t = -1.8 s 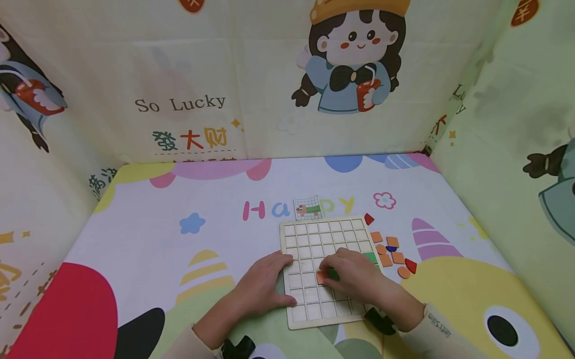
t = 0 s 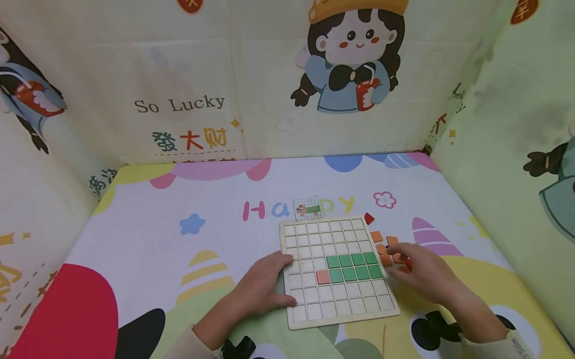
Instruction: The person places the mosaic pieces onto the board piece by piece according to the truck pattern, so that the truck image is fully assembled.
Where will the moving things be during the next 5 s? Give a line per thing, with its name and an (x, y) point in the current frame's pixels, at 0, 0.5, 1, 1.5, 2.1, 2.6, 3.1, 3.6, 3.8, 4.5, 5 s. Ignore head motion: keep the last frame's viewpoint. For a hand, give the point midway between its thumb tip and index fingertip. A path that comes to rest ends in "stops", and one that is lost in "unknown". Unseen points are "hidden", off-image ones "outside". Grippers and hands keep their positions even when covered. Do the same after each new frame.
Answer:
orange square mosaic tile: (385, 259) (385, 259) (385, 260) (385, 261) (388, 265) (389, 264) (381, 257) (357, 260) (346, 262) (321, 272) (312, 278)
right hand: (389, 266) (392, 268) (391, 271) (391, 270) (391, 272) (391, 269) (383, 261) (360, 263) (348, 265) (322, 275) (312, 279)

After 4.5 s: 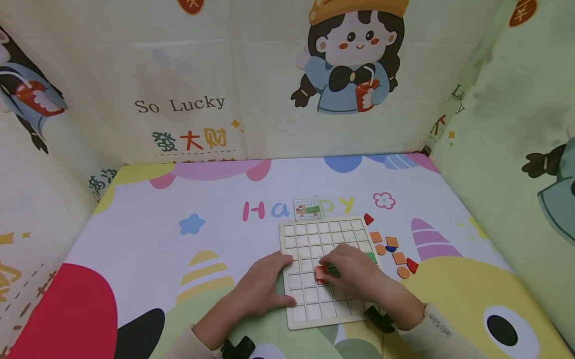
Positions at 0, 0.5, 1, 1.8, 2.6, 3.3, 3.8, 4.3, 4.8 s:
orange square mosaic tile: (321, 272) (312, 278) stops
right hand: (321, 276) (312, 279) (307, 281) (308, 280) (310, 281) (348, 265) (381, 259) (401, 261) (403, 263)

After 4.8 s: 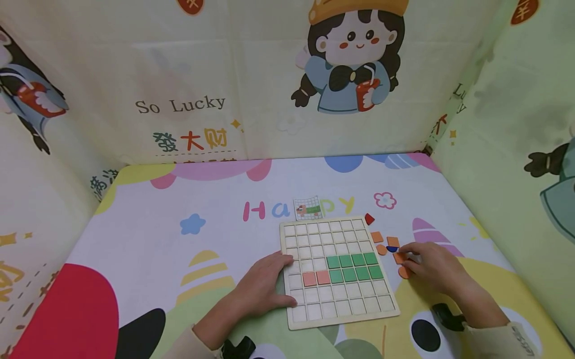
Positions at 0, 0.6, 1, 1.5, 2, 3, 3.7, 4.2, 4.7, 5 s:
orange square mosaic tile: (400, 258) (397, 257) (391, 256) (368, 262) (336, 272) (299, 284) (295, 284) stops
right hand: (404, 264) (401, 264) (395, 263) (370, 267) (338, 276) (299, 287) (295, 288) stops

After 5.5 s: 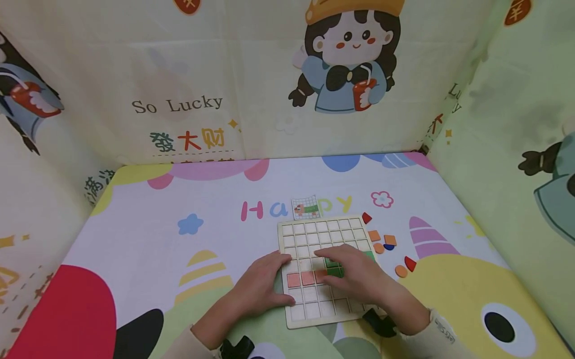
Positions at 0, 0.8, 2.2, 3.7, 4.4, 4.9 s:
orange square mosaic tile: (374, 235) (374, 235) (375, 235) (371, 234) (346, 240) (329, 245)
right hand: (319, 270) (372, 237) (375, 237) (371, 233) (346, 241) (328, 246)

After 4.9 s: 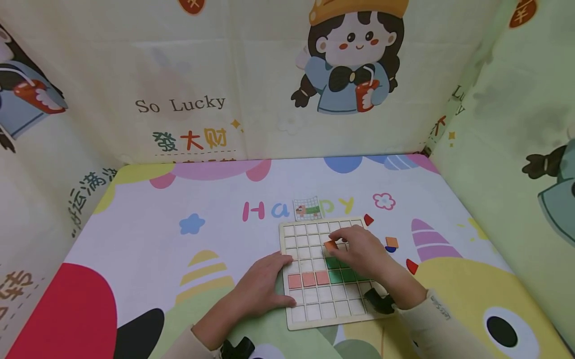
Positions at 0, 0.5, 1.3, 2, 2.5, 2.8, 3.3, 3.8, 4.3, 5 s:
orange square mosaic tile: (331, 246) (322, 255) (319, 263) stops
right hand: (330, 247) (319, 257) (317, 265) (314, 267) (317, 268) (317, 268) (319, 268) (326, 261) (352, 244) (385, 242)

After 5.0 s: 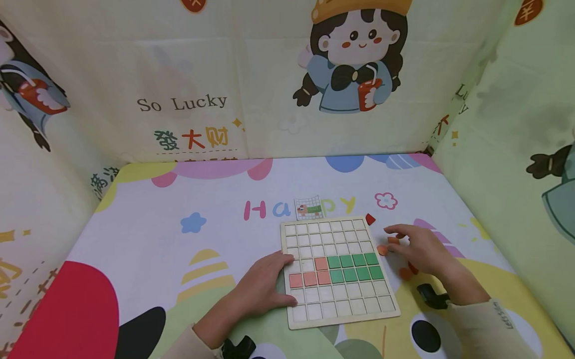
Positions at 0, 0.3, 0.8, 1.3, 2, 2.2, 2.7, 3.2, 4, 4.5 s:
orange square mosaic tile: (394, 240) (394, 240) (393, 241) (393, 240) (386, 235) (379, 235) (362, 240) (346, 243) (330, 245) (325, 247)
right hand: (386, 242) (393, 243) (397, 244) (397, 244) (388, 239) (382, 239) (363, 243) (348, 245) (332, 246) (325, 250)

